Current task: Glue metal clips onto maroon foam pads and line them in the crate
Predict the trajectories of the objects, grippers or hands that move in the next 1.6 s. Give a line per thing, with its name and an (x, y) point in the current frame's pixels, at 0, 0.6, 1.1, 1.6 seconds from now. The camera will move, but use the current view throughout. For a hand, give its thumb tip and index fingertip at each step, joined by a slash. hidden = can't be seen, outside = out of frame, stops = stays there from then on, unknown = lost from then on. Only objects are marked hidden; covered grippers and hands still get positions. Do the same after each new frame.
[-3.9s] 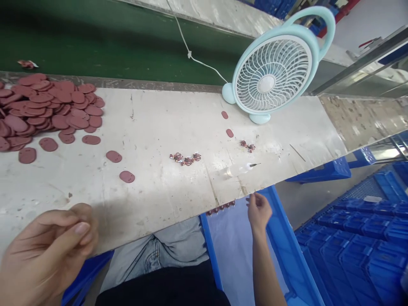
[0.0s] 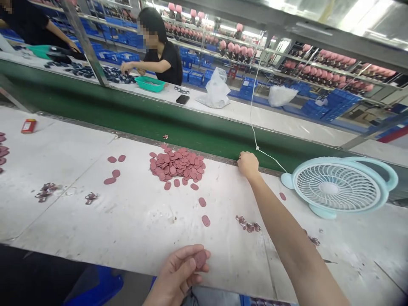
maroon oval foam pad: (200, 259) (211, 269) (228, 287) (232, 286)
small metal clip: hidden (227, 270) (245, 284) (246, 282)
left hand: (197, 256)/(201, 249) (208, 270)/(210, 261) (221, 289)/(224, 278) (226, 289)/(227, 298)
right hand: (234, 154)/(237, 152) (223, 287)/(221, 271) (236, 295)/(232, 281) (239, 292)/(237, 283)

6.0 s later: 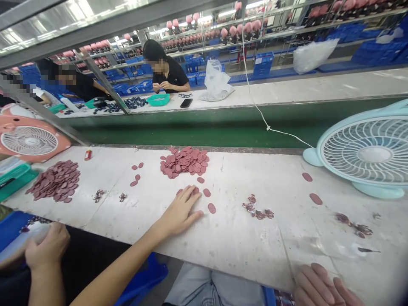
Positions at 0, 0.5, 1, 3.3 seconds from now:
maroon oval foam pad: (212, 207) (212, 207) (221, 242) (218, 246)
maroon oval foam pad: (207, 193) (207, 193) (215, 225) hidden
small bunch of maroon foam pads: (190, 190) (203, 175) (211, 200) (204, 204)
left hand: (200, 211)/(200, 192) (210, 198)/(212, 179) (218, 236)/(224, 212) (215, 242)/(223, 237)

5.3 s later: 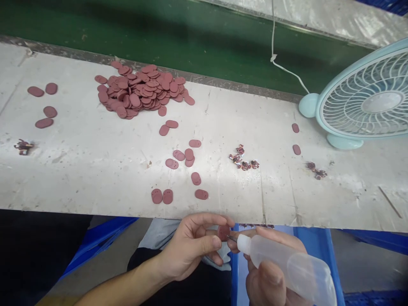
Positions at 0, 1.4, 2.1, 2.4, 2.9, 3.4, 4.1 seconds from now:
clear plastic glue bottle: (288, 266) (309, 189) stops
maroon oval foam pad: (224, 232) (206, 224) (200, 228) (205, 227) (220, 232) stops
small metal clip: (253, 165) (253, 165) (255, 191) (265, 203) (229, 242) (230, 234) (227, 230)
left hand: (224, 241)/(227, 224) (203, 228)/(207, 214) (198, 229)/(204, 216) (201, 227)/(207, 216) (215, 242)/(220, 228) (218, 243)/(220, 230) (215, 240)/(215, 242)
right hand: (262, 260)/(260, 230) (265, 184)/(266, 166) (265, 200)/(252, 185) (264, 208)/(260, 199) (230, 252)/(234, 245) (229, 241)/(228, 234) (228, 236)/(226, 230)

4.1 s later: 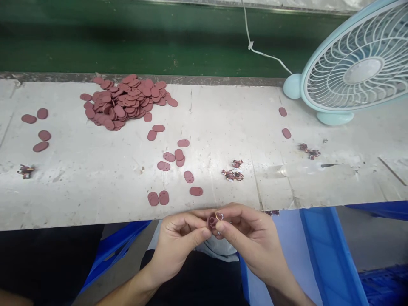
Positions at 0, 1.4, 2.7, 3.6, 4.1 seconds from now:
maroon oval foam pad: (214, 223) (219, 223) (274, 220) hidden hidden
small metal clip: (219, 220) (226, 220) (284, 221) hidden hidden
maroon oval foam pad: (196, 191) (196, 191) (196, 191) (184, 211) (191, 216)
left hand: (208, 231)/(208, 233) (215, 231)/(218, 231) (194, 206)/(202, 198) (193, 208)/(197, 205) (184, 209)/(196, 206)
right hand: (218, 226)/(215, 220) (226, 231)/(221, 217) (285, 227)/(287, 218) (283, 206)/(286, 205) (285, 203)/(288, 203)

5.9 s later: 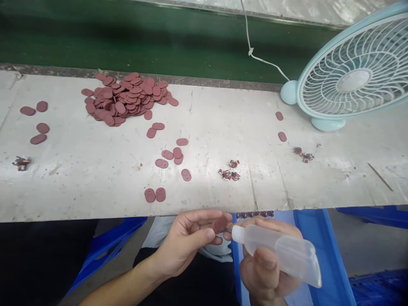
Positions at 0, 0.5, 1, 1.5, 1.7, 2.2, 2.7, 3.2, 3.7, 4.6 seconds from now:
clear plastic glue bottle: hidden (287, 255) (287, 208) (287, 180) stops
maroon oval foam pad: (219, 224) (219, 224) (217, 223) (205, 214) (203, 212) (203, 212) (212, 222) stops
small metal clip: (235, 176) (235, 176) (235, 176) (235, 176) (235, 176) (243, 187) (224, 223) (222, 219) (219, 216) (219, 213)
left hand: (218, 231)/(223, 214) (215, 230)/(221, 213) (214, 229)/(220, 212) (201, 216)/(207, 204) (199, 215)/(206, 203) (200, 214)/(207, 203) (211, 228)/(215, 211) (212, 232)/(213, 214) (209, 227)/(209, 231) (210, 225)/(211, 231)

